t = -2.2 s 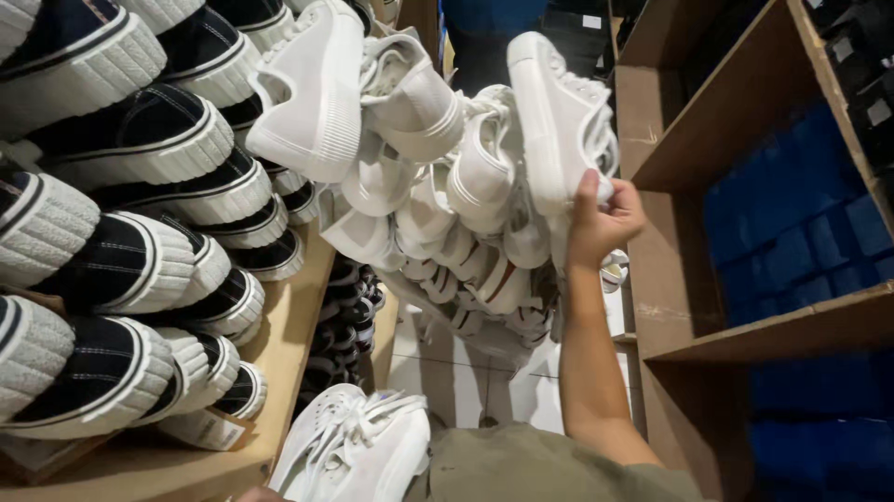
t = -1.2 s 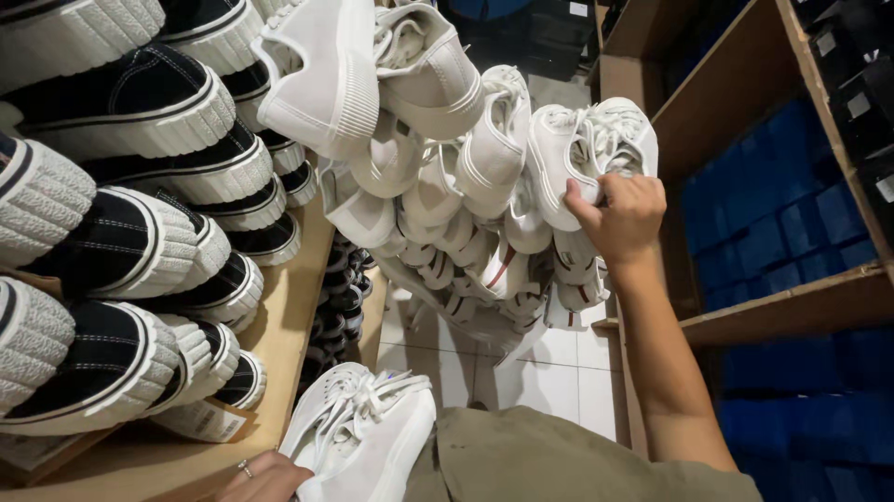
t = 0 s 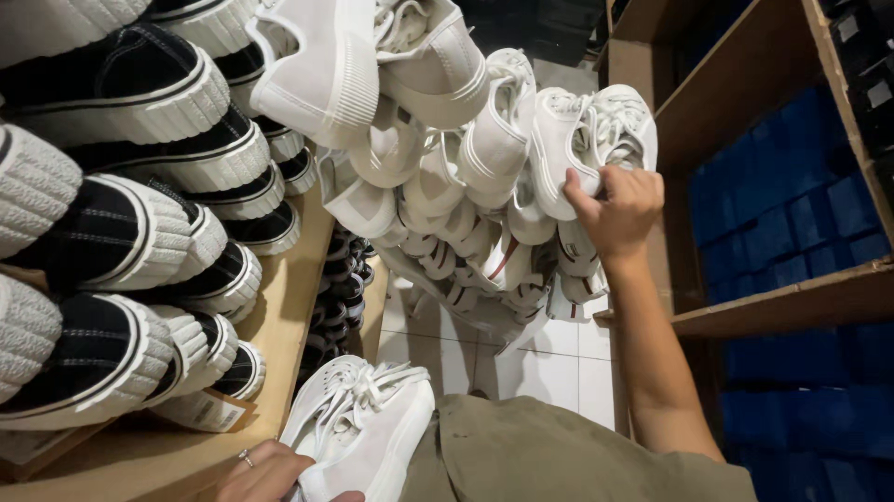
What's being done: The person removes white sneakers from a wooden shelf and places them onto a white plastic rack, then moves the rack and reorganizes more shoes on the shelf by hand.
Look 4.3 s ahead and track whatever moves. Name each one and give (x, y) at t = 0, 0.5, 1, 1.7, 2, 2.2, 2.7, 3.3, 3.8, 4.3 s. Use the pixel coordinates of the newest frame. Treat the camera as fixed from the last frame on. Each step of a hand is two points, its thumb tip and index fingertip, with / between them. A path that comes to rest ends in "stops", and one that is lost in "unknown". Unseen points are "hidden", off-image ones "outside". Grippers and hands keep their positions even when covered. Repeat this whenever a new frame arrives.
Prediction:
pair of white lace-up sneakers: (594, 142) (581, 161) (583, 165) (589, 161) hidden hidden hidden hidden hidden hidden
pair of white sneakers with shiny tag: (359, 425) (362, 419) (375, 397) (469, 328) (620, 210) (648, 140) (663, 129) (613, 137) (603, 154) (607, 154)
left hand: (361, 489)/(316, 499) (369, 477)/(321, 481) (388, 464)/(329, 444) (384, 410)/(381, 416) (636, 353)/(565, 282) (684, 233)/(617, 199) (699, 228)/(656, 185) (688, 218)/(626, 198) (684, 235)/(654, 189) (646, 228)/(661, 164)
right hand: (572, 179)/(600, 204) (572, 201)/(580, 201) (590, 189)/(588, 191) (582, 229)/(591, 184) (610, 240)/(567, 273) (637, 220)/(619, 254) (605, 230)/(618, 229) (593, 263)/(627, 262) (636, 259)/(680, 222) (617, 258)/(667, 192)

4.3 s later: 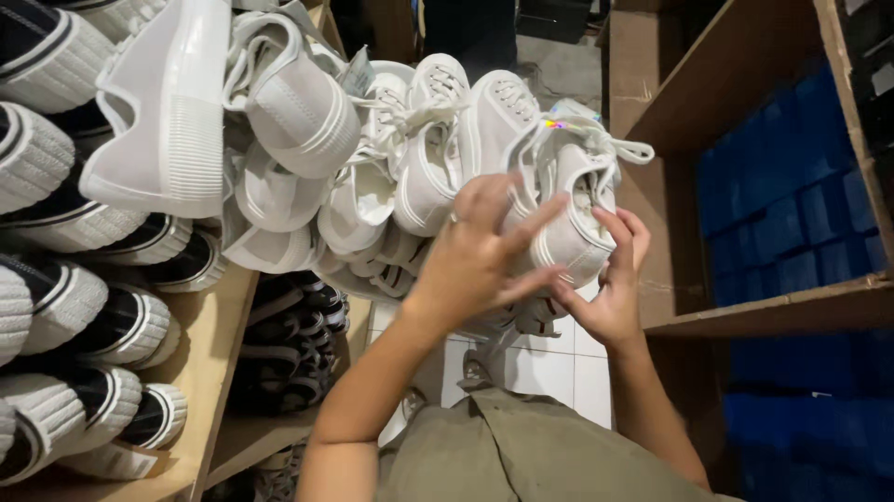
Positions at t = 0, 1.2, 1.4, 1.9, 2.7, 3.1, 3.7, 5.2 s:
pair of white sneakers with shiny tag: (542, 174) (521, 177) (515, 179) (521, 180) stops
single white lace-up sneaker: (432, 146) (407, 126) (408, 126) (408, 129) (413, 151) stops
left hand: (560, 271)/(564, 205) (423, 233)/(399, 183) (421, 239)/(412, 179) (434, 246)/(418, 164) (419, 341)/(402, 315) (420, 327)/(413, 311) (498, 332)/(471, 294) (475, 329)/(457, 291)
right hand: (543, 295)/(600, 220) (531, 284)/(592, 243) (520, 279)/(578, 234) (532, 298)/(596, 205) (620, 272)/(645, 223) (608, 258)/(619, 210) (576, 263)/(595, 209) (589, 246)/(602, 212)

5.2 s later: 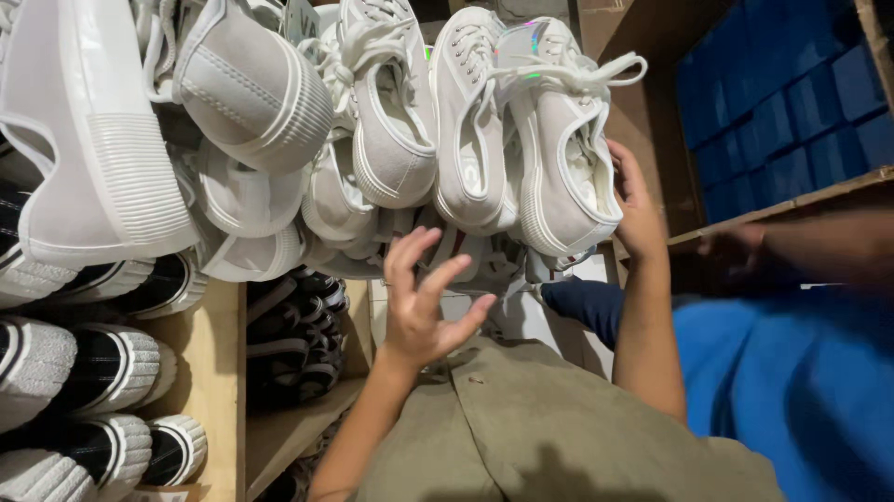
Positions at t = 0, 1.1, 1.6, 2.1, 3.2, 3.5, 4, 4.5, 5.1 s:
left hand: (496, 301)/(473, 266) (563, 247)/(590, 244) (556, 246)/(581, 240) (561, 252)/(599, 236) (559, 248)/(598, 238) (566, 251)/(593, 242) (571, 258)/(575, 253) (559, 251)/(528, 245) (566, 235)/(527, 226)
right hand: (598, 187)/(606, 146) (592, 192)/(594, 174) (569, 206)/(569, 196) (569, 229)/(567, 197) (558, 241)/(561, 200) (565, 231)/(561, 200) (571, 222)/(566, 207) (571, 214)/(572, 204) (557, 223)/(569, 209)

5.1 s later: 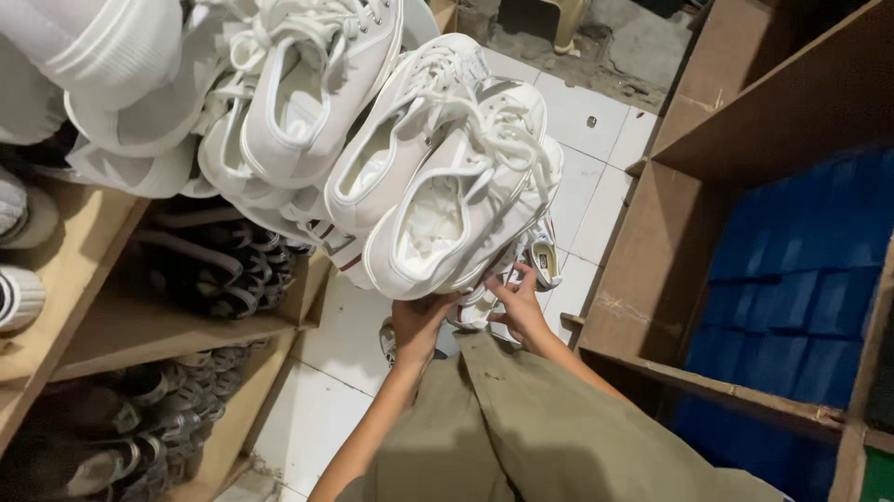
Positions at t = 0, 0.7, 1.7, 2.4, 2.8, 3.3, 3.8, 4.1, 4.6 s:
pair of white sneakers with shiny tag: (436, 165) (436, 165) (436, 165) (436, 165) (436, 165) (436, 165) (436, 165) (442, 185) (437, 188)
left hand: (465, 297)/(439, 270) (462, 303)/(436, 271) (466, 310)/(425, 287) (491, 331)/(450, 301) (466, 307)/(445, 287) (467, 306)/(444, 287) (461, 325)/(441, 295) (452, 332)/(443, 315) (469, 302)/(465, 284)
right hand: (487, 281)/(516, 274) (494, 282)/(517, 272) (505, 289)/(520, 274) (502, 303)/(517, 275) (496, 307)/(516, 275) (486, 306)/(507, 277) (496, 305)/(513, 277) (502, 301)/(506, 284) (483, 307)/(487, 308)

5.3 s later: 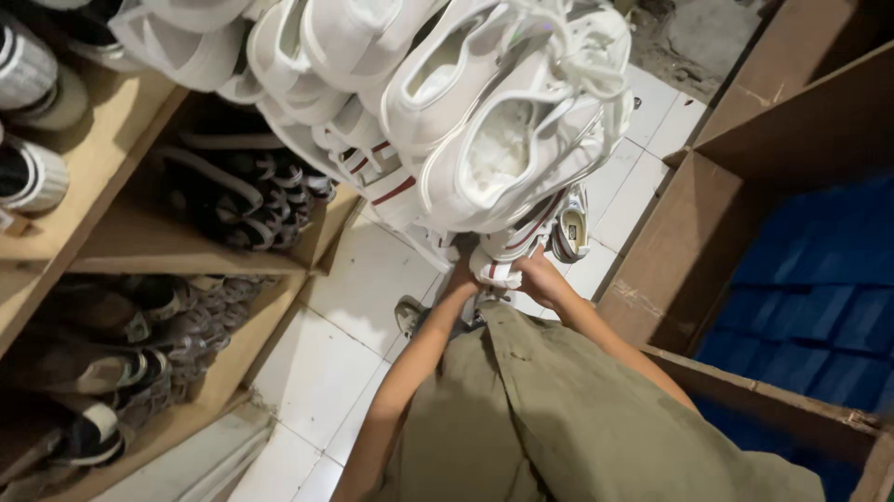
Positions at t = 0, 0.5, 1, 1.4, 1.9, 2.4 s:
pair of white sneakers with shiny tag: (503, 105) (522, 96) (520, 98) (513, 101) stops
stack of red-striped white sneakers: (513, 248) (515, 252) (512, 257) (512, 256) (515, 253) (500, 261)
left hand: (499, 267)/(492, 255) (509, 260)/(498, 226) (497, 247)/(501, 224) (519, 265)/(498, 230) (512, 264)/(498, 233) (500, 252)/(492, 216)
right hand: (505, 269)/(519, 242) (548, 210)/(514, 219) (525, 220)/(516, 203) (539, 212)/(522, 208) (536, 214)/(525, 215) (543, 210)/(518, 222)

